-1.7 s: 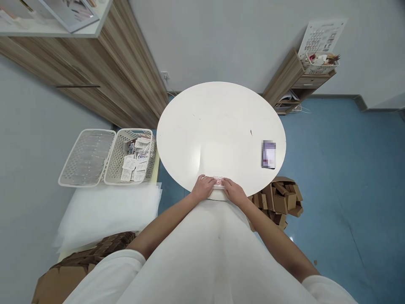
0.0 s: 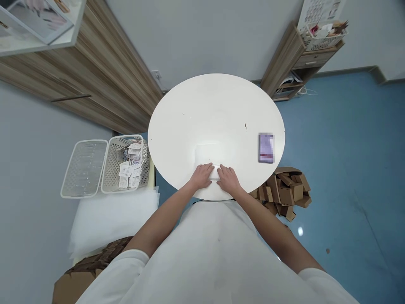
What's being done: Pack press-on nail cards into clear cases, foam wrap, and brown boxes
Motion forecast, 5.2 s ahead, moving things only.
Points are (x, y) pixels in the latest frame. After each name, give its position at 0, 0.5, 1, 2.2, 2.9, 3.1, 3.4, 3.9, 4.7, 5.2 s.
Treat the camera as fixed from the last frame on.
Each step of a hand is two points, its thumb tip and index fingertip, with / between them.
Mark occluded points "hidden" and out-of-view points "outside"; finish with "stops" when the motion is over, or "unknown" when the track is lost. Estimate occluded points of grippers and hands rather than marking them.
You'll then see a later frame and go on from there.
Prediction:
white foam wrap sheet: (213, 164) (209, 172) (208, 170) (209, 170) (199, 173) (200, 173) (205, 169) (206, 169) (208, 180) (209, 171)
left hand: (210, 181)/(215, 168) (211, 185)/(214, 178) (199, 170)/(200, 171) (215, 189)/(219, 174) (196, 178)/(187, 173) (196, 179)/(194, 180) (207, 177)/(206, 177) (205, 184)/(209, 174) (207, 188)/(210, 181) (206, 176)/(202, 169)
right hand: (218, 181)/(217, 172) (219, 185)/(217, 180) (220, 168)/(218, 166) (223, 169)/(226, 170) (209, 178)/(209, 171) (208, 179)/(208, 172) (207, 180)/(207, 173) (210, 179)/(210, 170) (213, 188)/(211, 178) (213, 170)/(212, 166)

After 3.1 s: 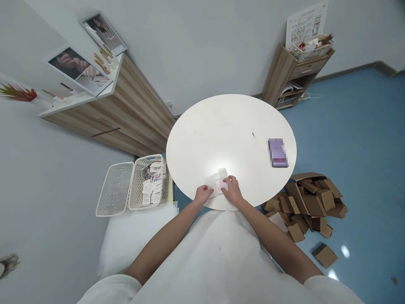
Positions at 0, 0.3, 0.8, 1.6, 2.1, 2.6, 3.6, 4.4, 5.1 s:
white foam wrap sheet: (216, 183) (220, 179) (221, 179) (225, 189) (224, 181) (225, 180) (178, 167) (175, 164) (175, 164)
left hand: (213, 189)/(211, 191) (223, 187)/(222, 187) (222, 194)/(224, 183) (225, 198)/(227, 190) (222, 186)/(217, 180) (221, 185)/(214, 183) (178, 176)/(174, 173) (189, 195)/(188, 191) (181, 261)/(176, 250)
right hand: (224, 189)/(223, 182) (223, 190)/(222, 184) (227, 189)/(225, 180) (230, 198)/(227, 188) (228, 180)/(226, 176) (233, 192)/(231, 182) (181, 178)/(184, 167) (197, 196)/(196, 188) (197, 244)/(194, 238)

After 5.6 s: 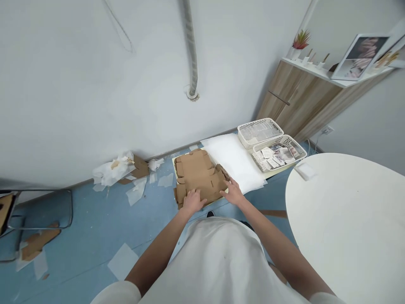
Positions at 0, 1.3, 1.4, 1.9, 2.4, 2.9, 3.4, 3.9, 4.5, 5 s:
brown cardboard mailer box: (199, 175) (197, 175) (201, 179) (210, 189) (245, 202) (337, 244) (333, 248) (342, 241) (338, 239) (333, 237)
left hand: (206, 200)/(200, 191) (193, 201)/(196, 201) (197, 205)/(200, 205) (193, 198)/(188, 192) (218, 211)/(218, 207) (297, 226)/(301, 222) (309, 219)/(310, 216) (309, 240)/(317, 231) (306, 239)/(335, 230) (307, 235)/(332, 230)
right hand: (221, 193)/(224, 181) (211, 196)/(220, 179) (216, 189)/(225, 175) (238, 197)/(235, 193) (283, 223)/(279, 214) outside/(367, 301) outside/(349, 296) (372, 301)/outside (375, 262)/(365, 260) (341, 256)/(364, 255)

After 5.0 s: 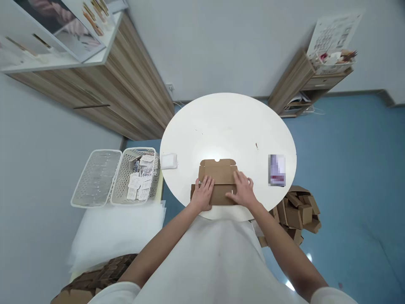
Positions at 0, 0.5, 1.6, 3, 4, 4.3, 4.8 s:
brown cardboard mailer box: (219, 183) (216, 193) (211, 197) (212, 195) (214, 194) (217, 193) (233, 172)
left hand: (210, 206)/(214, 181) (192, 209)/(188, 196) (196, 207)/(193, 201) (209, 217)/(200, 189) (211, 219)/(198, 196) (211, 214)/(205, 200) (224, 195)/(217, 177)
right hand: (228, 193)/(232, 174) (225, 214)/(223, 190) (213, 223)/(216, 193) (230, 207)/(233, 196) (232, 204)/(232, 203) (233, 205)/(237, 199) (244, 193)/(246, 182)

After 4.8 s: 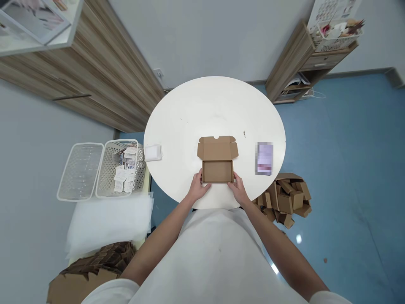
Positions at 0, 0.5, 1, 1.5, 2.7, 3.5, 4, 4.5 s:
white foam wrap sheet: (153, 153) (153, 153) (153, 153) (153, 153) (179, 170) (217, 163) (215, 165) (213, 175)
brown cardboard mailer box: (218, 162) (221, 155) stops
left hand: (210, 185)/(203, 168) (212, 179)/(204, 162) (212, 181)/(201, 165) (158, 170)/(154, 165) (160, 173)/(156, 171) (212, 171)/(210, 165) (218, 178)/(216, 170) (213, 179)/(210, 168)
right hand: (230, 183)/(233, 172) (231, 181)/(236, 165) (232, 180)/(241, 169) (185, 181)/(187, 181) (172, 173)/(177, 170) (225, 170)/(225, 166) (226, 172)/(221, 167) (230, 173)/(227, 166)

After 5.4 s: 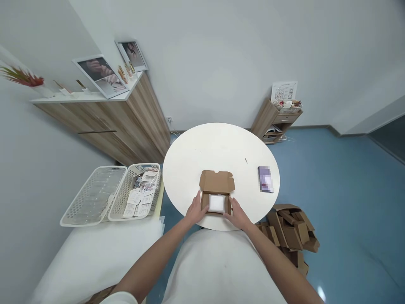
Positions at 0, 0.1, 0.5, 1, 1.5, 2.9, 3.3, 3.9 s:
brown cardboard mailer box: (216, 193) (216, 193) (216, 190) (218, 182) (217, 196) (215, 201) stops
left hand: (208, 205)/(200, 191) (206, 199)/(198, 188) (198, 176)/(202, 183) (198, 173)/(207, 176) (200, 190)/(206, 191) (201, 202)/(201, 193) (201, 200)/(202, 191) (199, 196)/(200, 194)
right hand: (225, 213)/(229, 197) (228, 207)/(234, 193) (239, 181)/(234, 184) (237, 169)/(228, 173) (239, 194)/(230, 192) (232, 201)/(231, 194) (232, 198)/(229, 196) (231, 199)/(230, 199)

